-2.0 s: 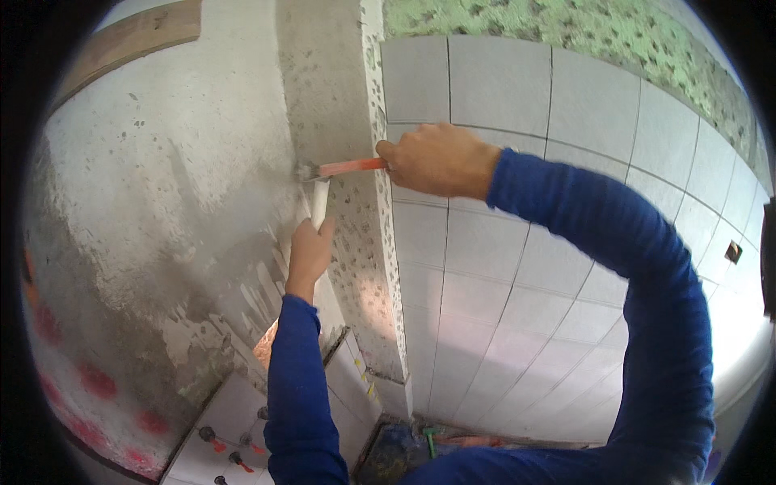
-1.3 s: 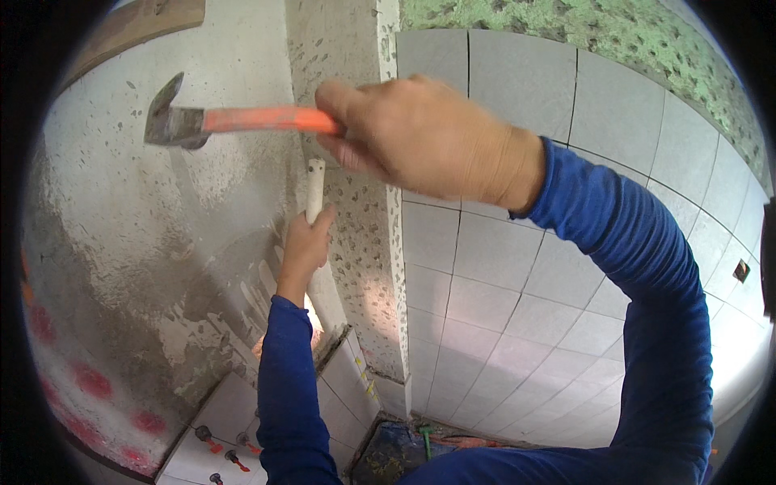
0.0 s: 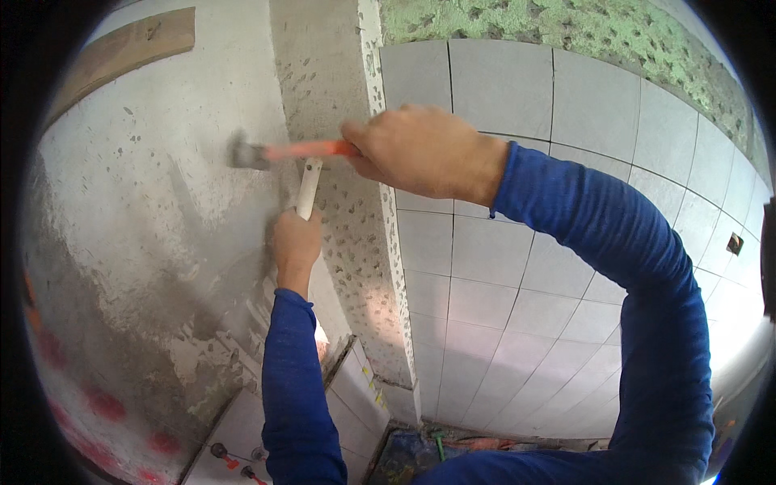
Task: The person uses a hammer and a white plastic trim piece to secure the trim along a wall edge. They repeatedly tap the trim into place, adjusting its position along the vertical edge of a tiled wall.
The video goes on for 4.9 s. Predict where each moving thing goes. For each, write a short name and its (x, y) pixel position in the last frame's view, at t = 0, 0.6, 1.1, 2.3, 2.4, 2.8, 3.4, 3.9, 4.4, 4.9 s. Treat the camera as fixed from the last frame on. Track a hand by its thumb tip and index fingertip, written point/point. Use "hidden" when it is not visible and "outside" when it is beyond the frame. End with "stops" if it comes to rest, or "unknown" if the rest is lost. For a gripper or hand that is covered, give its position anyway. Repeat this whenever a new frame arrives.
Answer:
claw hammer with orange handle: (318, 149) (342, 134) (314, 115) (335, 94) (316, 54) (445, 312) (499, 434) (502, 431) (462, 266) (376, 172)
white plastic trim piece: (306, 204) (288, 191) (290, 194) (282, 170) (292, 168) (318, 237) (362, 335) (393, 395) (326, 219) (329, 214)
left hand: (314, 213)/(305, 219) (302, 204)/(291, 213) (298, 202)/(288, 211) (293, 186)/(284, 199) (299, 183)/(289, 194) (423, 191)/(410, 182) (476, 383)/(472, 377) (398, 405)/(393, 406) (332, 235)/(335, 247) (336, 231)/(326, 237)
right hand: (363, 166)/(372, 147) (373, 145)/(386, 132) (364, 143)/(372, 129) (364, 113)/(381, 103) (366, 98)/(380, 89) (410, 278)/(417, 275) (500, 450)/(499, 439) (513, 454)/(515, 437) (484, 331)/(490, 295) (417, 220)/(442, 201)

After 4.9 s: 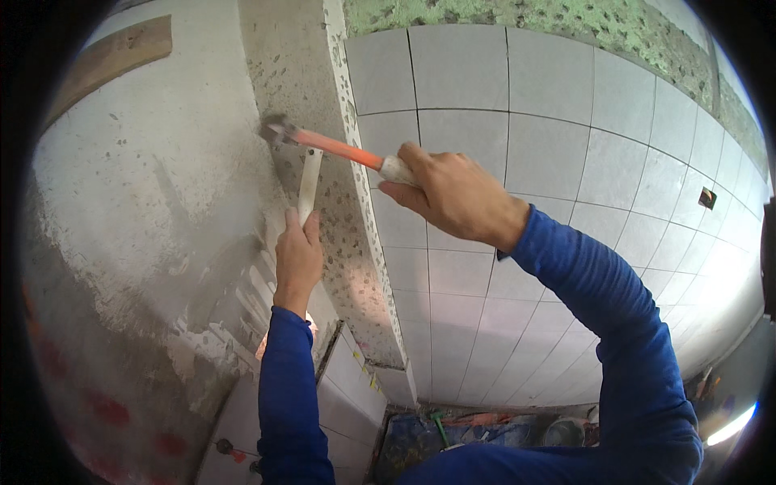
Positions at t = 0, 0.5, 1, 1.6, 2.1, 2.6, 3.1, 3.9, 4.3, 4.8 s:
claw hammer with orange handle: (348, 152) (365, 167) (366, 169) (354, 142) (334, 118) (339, 130) (339, 149) (341, 116) (339, 101) (339, 60)
white plastic trim piece: (307, 199) (304, 204) (315, 211) (280, 192) (293, 180) (291, 184) (300, 200) (288, 170) (282, 164) (285, 151)
left hand: (314, 214)/(306, 222) (309, 215)/(297, 222) (321, 221)/(311, 228) (291, 200)/(285, 210) (298, 194)/(287, 203) (297, 197)/(282, 204) (308, 212)/(298, 221) (297, 179)/(287, 187) (291, 173)/(277, 180) (293, 161)/(279, 171)
right hand: (389, 191)/(411, 172) (397, 192)/(419, 176) (408, 203)/(429, 185) (397, 181)/(420, 160) (379, 159)/(402, 140) (386, 167)/(403, 149) (378, 174)/(402, 153) (383, 140)/(395, 117) (378, 127)/(392, 107) (382, 104)/(397, 86)

